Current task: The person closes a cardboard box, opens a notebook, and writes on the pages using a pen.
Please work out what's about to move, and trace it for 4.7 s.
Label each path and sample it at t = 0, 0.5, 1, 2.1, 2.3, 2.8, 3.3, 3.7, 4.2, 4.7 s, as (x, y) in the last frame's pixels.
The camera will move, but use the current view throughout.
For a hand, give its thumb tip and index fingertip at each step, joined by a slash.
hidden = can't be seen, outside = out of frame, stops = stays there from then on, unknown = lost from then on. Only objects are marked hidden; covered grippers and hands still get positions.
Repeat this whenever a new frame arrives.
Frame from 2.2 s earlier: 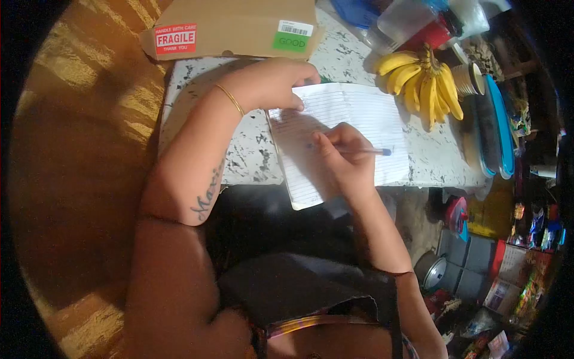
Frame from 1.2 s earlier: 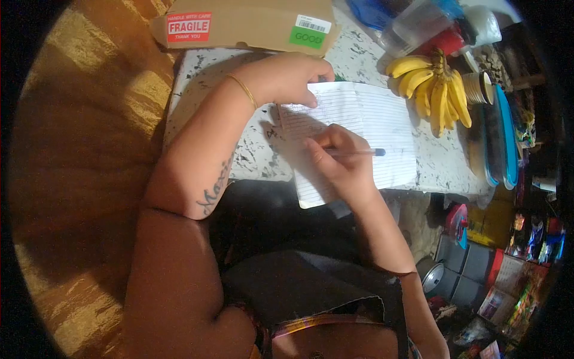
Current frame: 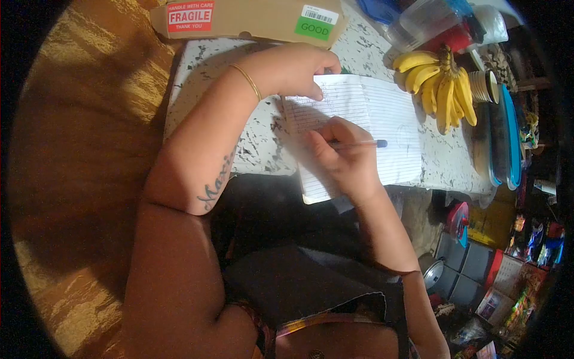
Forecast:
clear ballpoint pen with blue ends: (348, 144) (350, 145) (369, 142) (362, 147) (364, 143) (364, 142) (408, 136) (377, 134) (398, 138) (395, 130)
right hand: (309, 136)/(322, 142) (312, 135)/(324, 142) (329, 133)/(333, 135) (334, 137)/(341, 142) (331, 138)/(339, 143) (333, 134)/(341, 136) (385, 116)/(381, 119) (365, 127)/(371, 127) (378, 120)/(375, 121) (377, 119)/(379, 121)

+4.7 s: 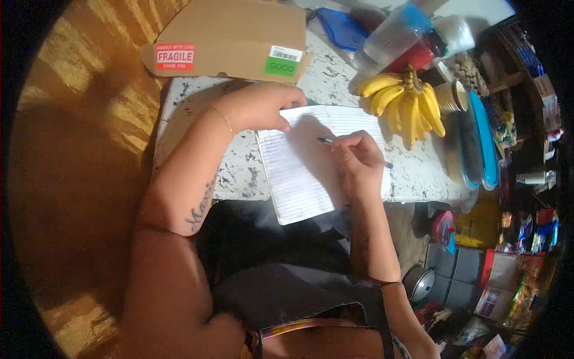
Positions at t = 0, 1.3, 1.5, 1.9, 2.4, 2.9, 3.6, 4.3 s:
clear ballpoint pen with blue ends: (355, 152) (344, 159) (344, 159) (343, 159) (374, 145) (375, 147) stops
left hand: (285, 130)/(301, 109) (286, 131)/(301, 109) (287, 130)/(301, 108) (287, 132)/(302, 109) (292, 115)/(301, 106) (296, 116)/(303, 107) (290, 126)/(310, 112) (287, 125)/(305, 116)
right hand: (338, 144)/(341, 146) (322, 153)/(325, 157) (323, 152)/(326, 156) (321, 153)/(324, 157) (366, 133)/(363, 134) (367, 135)/(363, 134) (367, 136)/(363, 134) (364, 139)/(361, 134)

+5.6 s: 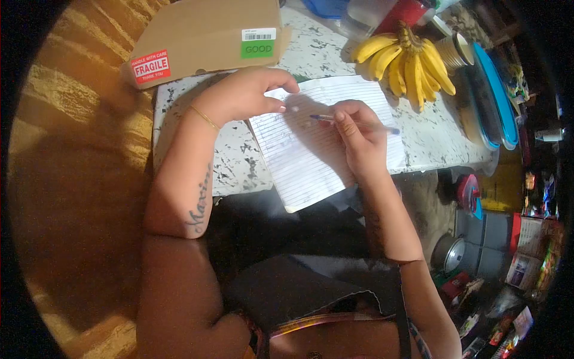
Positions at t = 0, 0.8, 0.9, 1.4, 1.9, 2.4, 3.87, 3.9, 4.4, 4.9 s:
clear ballpoint pen with blue ends: (355, 124) (332, 149) (330, 150) (329, 150) (335, 145) (331, 149) (317, 162) (317, 162) (320, 162) (324, 162)
right hand: (335, 116)/(333, 115) (301, 147)/(304, 150) (299, 147)/(304, 150) (297, 147)/(304, 147) (302, 143)/(303, 145) (299, 147)/(308, 149) (287, 171)/(291, 162) (287, 171)/(291, 162) (290, 167)/(297, 158) (292, 168)/(295, 158)

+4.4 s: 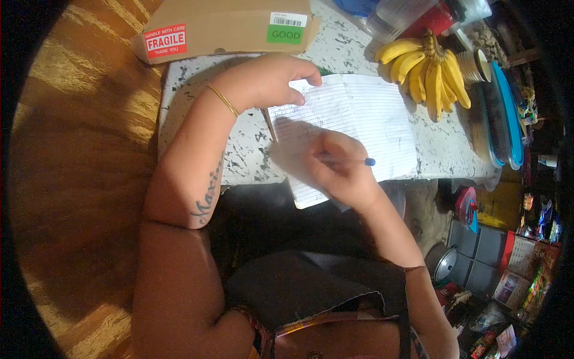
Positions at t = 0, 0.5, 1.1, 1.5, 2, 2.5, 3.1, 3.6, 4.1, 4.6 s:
clear ballpoint pen with blue ends: (339, 161) (343, 161) (371, 154) (345, 153) (336, 153) (336, 154) (334, 153) (331, 154) (362, 153) (360, 155)
left hand: (298, 100)/(313, 84) (298, 100)/(313, 83) (301, 101)/(315, 85) (288, 98)/(310, 80) (288, 98)/(313, 81) (290, 99)/(315, 82) (287, 99)/(313, 81) (285, 99)/(311, 81) (300, 102)/(317, 85) (299, 101)/(315, 85)
right hand: (308, 162)/(315, 154) (311, 164)/(314, 154) (334, 157)/(338, 152) (320, 157)/(324, 153) (323, 160)/(332, 157) (323, 161)/(335, 158) (322, 162)/(333, 159) (322, 161)/(332, 159) (331, 155)/(332, 151) (326, 156)/(328, 151)

